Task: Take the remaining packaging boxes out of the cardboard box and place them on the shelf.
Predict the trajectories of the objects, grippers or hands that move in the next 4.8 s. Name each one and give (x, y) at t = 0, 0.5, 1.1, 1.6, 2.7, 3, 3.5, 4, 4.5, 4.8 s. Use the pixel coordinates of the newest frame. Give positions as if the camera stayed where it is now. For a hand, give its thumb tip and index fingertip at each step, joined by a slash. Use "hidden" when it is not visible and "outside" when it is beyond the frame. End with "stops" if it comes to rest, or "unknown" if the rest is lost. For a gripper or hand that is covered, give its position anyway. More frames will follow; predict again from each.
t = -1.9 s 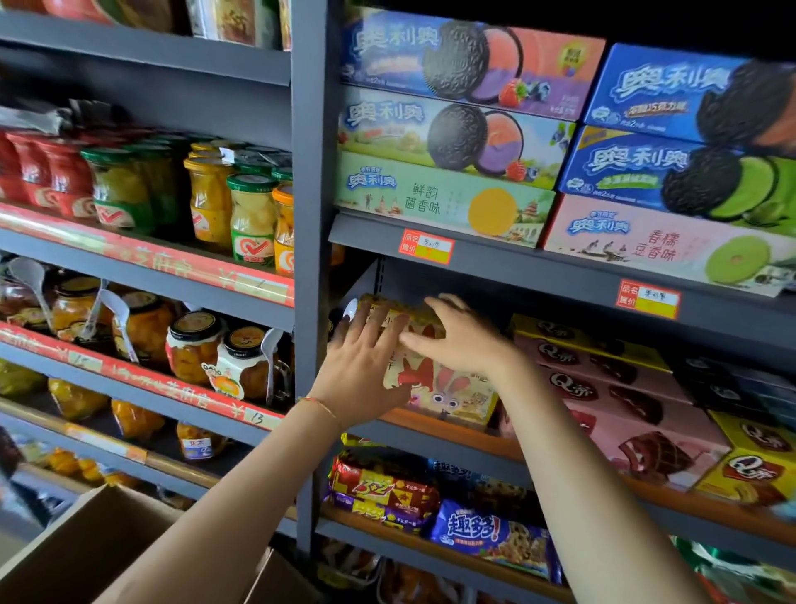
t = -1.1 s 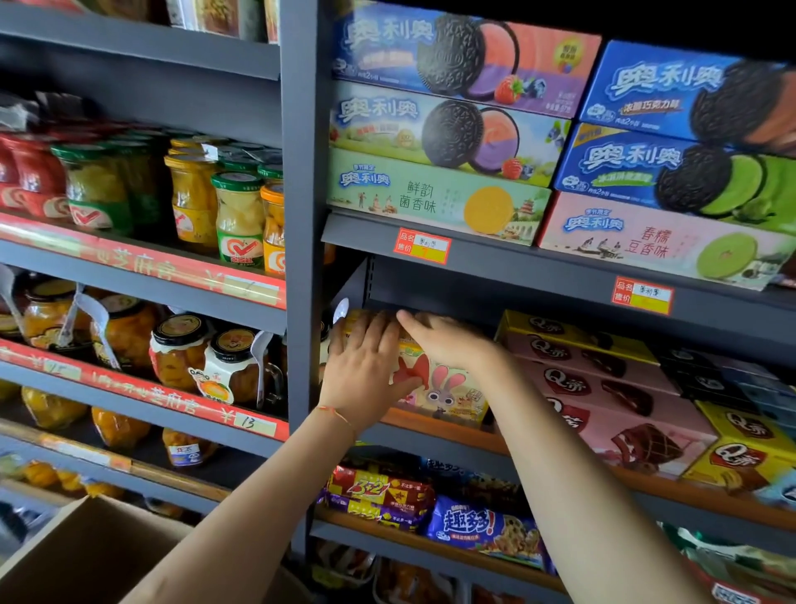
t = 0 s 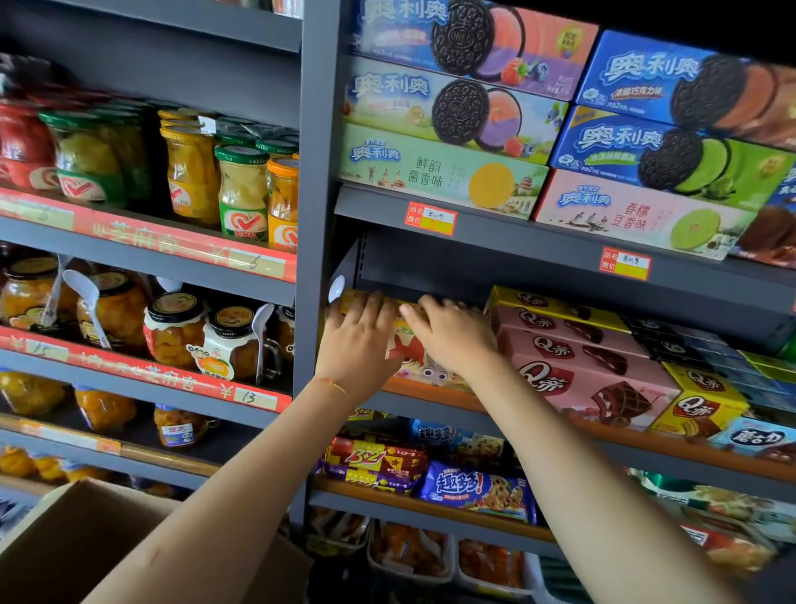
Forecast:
left hand: (400, 349)/(385, 299) (403, 344)/(390, 289) (400, 358)/(388, 299) (398, 357)/(388, 299) (406, 361)/(388, 304) (468, 327)/(449, 288) (468, 345)/(446, 325) (468, 342)/(450, 323) (496, 365)/(448, 327) (493, 364)/(447, 325)
right hand: (408, 304)/(423, 306) (404, 307)/(418, 294) (405, 333)/(420, 300) (406, 332)/(420, 301) (442, 331)/(466, 286) (509, 373)/(547, 297) (526, 366)/(551, 318) (508, 363)/(533, 319) (521, 376)/(553, 313) (518, 375)/(543, 312)

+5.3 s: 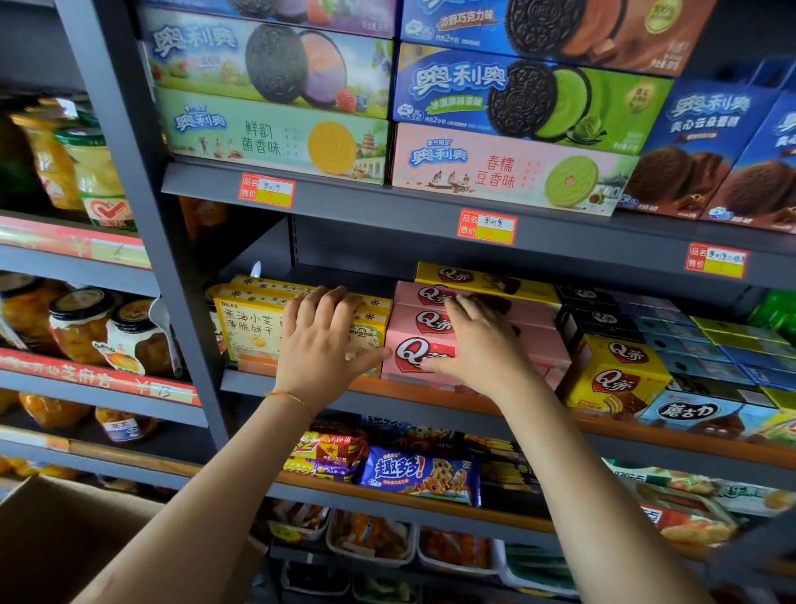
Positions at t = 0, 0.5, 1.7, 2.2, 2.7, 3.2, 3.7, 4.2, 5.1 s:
small yellow Q cake box: (616, 377) (616, 377) (616, 377) (616, 377) (616, 377) (616, 377) (619, 380) (594, 376) (586, 375)
left hand: (390, 346)/(349, 308) (388, 346)/(350, 308) (422, 349)/(400, 301) (421, 348)/(398, 306) (422, 350)/(401, 299) (466, 365)/(451, 302) (598, 376)/(559, 316) (581, 393)/(542, 333) (611, 395)/(542, 309)
right hand: (419, 355)/(450, 287) (418, 357)/(452, 289) (431, 290)/(450, 273) (434, 294)/(438, 274) (436, 294)/(437, 275) (487, 325)/(484, 308) (627, 362)/(625, 321) (604, 377)/(595, 339) (589, 345)/(587, 313)

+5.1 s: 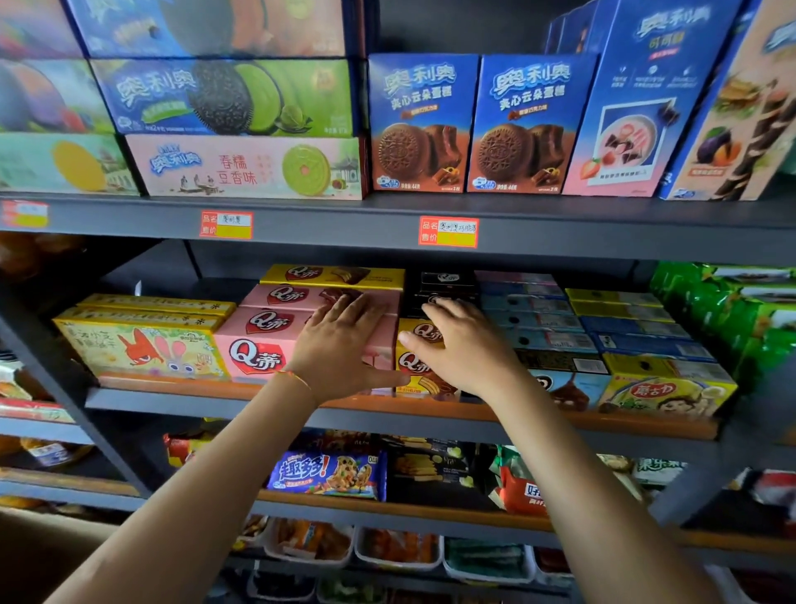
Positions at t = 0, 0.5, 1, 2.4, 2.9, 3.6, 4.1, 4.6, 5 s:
small yellow Q cake box: (428, 359) (427, 359) (430, 361) (430, 361) (430, 361) (425, 351) (438, 351) (446, 354) (446, 354)
light blue chocolate mushroom biscuit box: (566, 380) (566, 380) (566, 380) (566, 380) (566, 380) (516, 375) (507, 377) stops
left hand: (410, 376)/(383, 297) (405, 375)/(382, 304) (412, 366)/(384, 296) (339, 359)/(309, 288) (393, 365)/(388, 292) (467, 342)/(463, 329) (470, 368)/(459, 330) (482, 380)/(468, 352) (482, 376)/(468, 353)
right hand: (403, 329)/(425, 297) (394, 331)/(414, 295) (392, 302)/(423, 279) (328, 301)/(346, 278) (403, 303)/(403, 281) (515, 371)/(517, 341) (500, 371)/(506, 347) (517, 330)/(520, 307) (502, 333)/(493, 318)

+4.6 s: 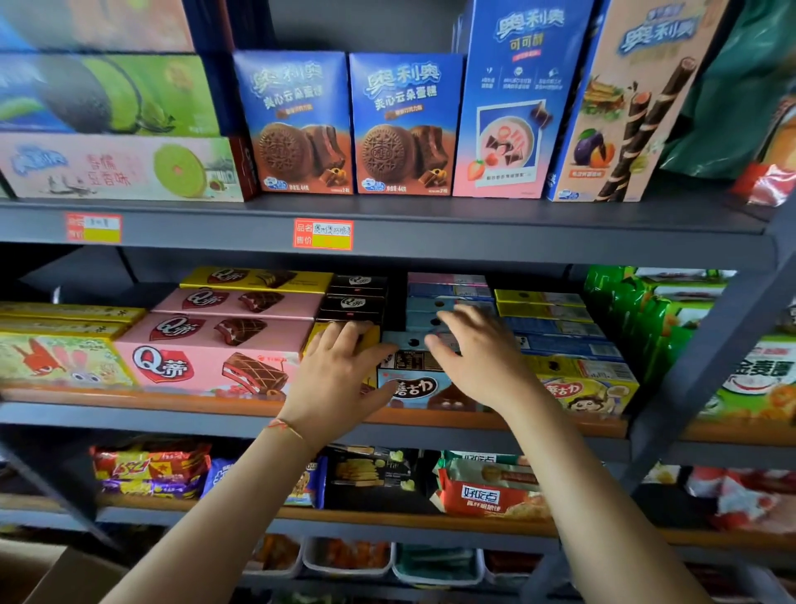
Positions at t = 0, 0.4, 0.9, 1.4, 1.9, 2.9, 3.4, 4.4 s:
yellow mushroom biscuit box: (581, 387) (581, 387) (581, 387) (581, 387) (581, 387) (581, 387) (581, 387) (563, 387)
left hand: (391, 383)/(385, 355) (392, 379)/(384, 356) (406, 380)/(376, 297) (403, 385)/(367, 294) (399, 380)/(366, 295) (401, 376)/(367, 293) (400, 376)/(367, 294) (486, 349)/(466, 315)
right hand: (428, 332)/(438, 308) (417, 336)/(415, 321) (427, 323)/(432, 304) (410, 321)/(411, 307) (414, 305)/(421, 300) (390, 299)/(420, 277) (400, 295)/(407, 276) (547, 321)/(543, 305)

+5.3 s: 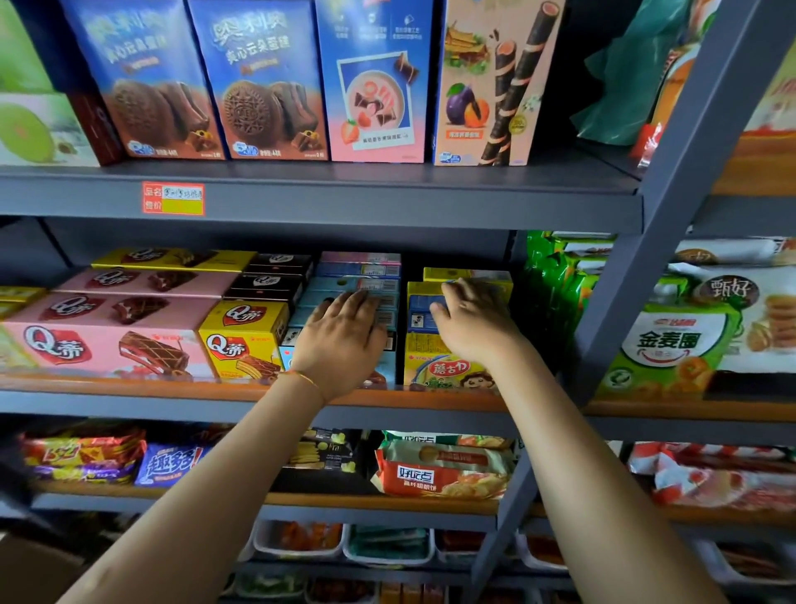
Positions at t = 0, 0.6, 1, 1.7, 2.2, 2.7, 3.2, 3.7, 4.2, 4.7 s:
left hand: (381, 322)/(375, 294) (381, 322)/(374, 293) (381, 322)/(374, 294) (381, 322)/(376, 294) (383, 321)/(376, 296) (391, 230)/(379, 273) (378, 49)/outside outside (405, 23)/outside (412, 23)/outside
right hand: (434, 300)/(445, 279) (433, 303)/(436, 281) (428, 301)/(437, 274) (425, 285)/(432, 291) (420, 299)/(422, 262) (458, 230)/(418, 239) (493, 71)/outside (481, 97)/(546, 52) (476, 107)/(535, 59) (454, 99)/(517, 73)

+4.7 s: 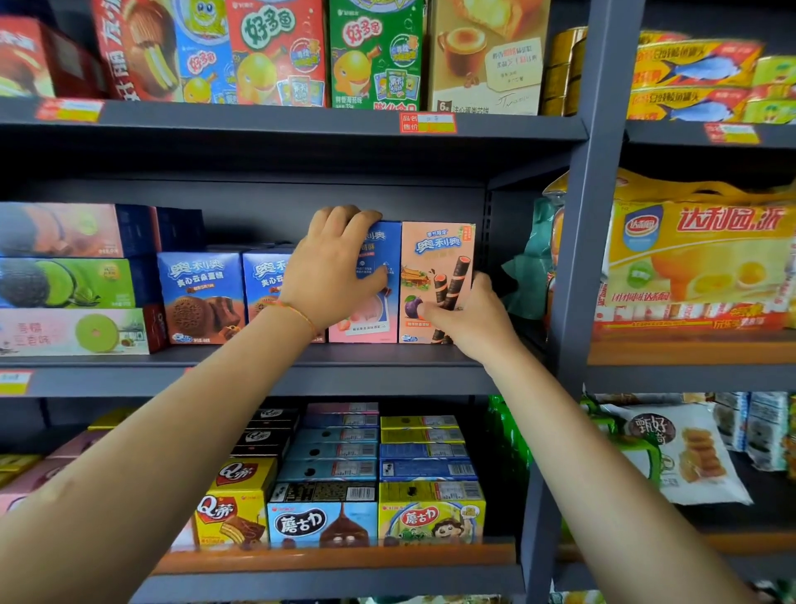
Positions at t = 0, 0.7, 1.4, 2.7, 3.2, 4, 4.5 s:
peach Oreo wafer roll box: (435, 283) (437, 283) (436, 282) (435, 260) stops
left hand: (384, 265)/(371, 215) (383, 265)/(332, 194) (376, 271)/(342, 214) (253, 320)/(257, 253) (215, 299)/(190, 225) (218, 315)/(224, 281) (218, 317)/(225, 278)
right hand: (414, 304)/(454, 286) (410, 274)/(433, 271) (411, 281)/(422, 276) (275, 293)/(299, 251) (224, 289)/(253, 217) (207, 225)/(230, 247) (227, 218)/(256, 259)

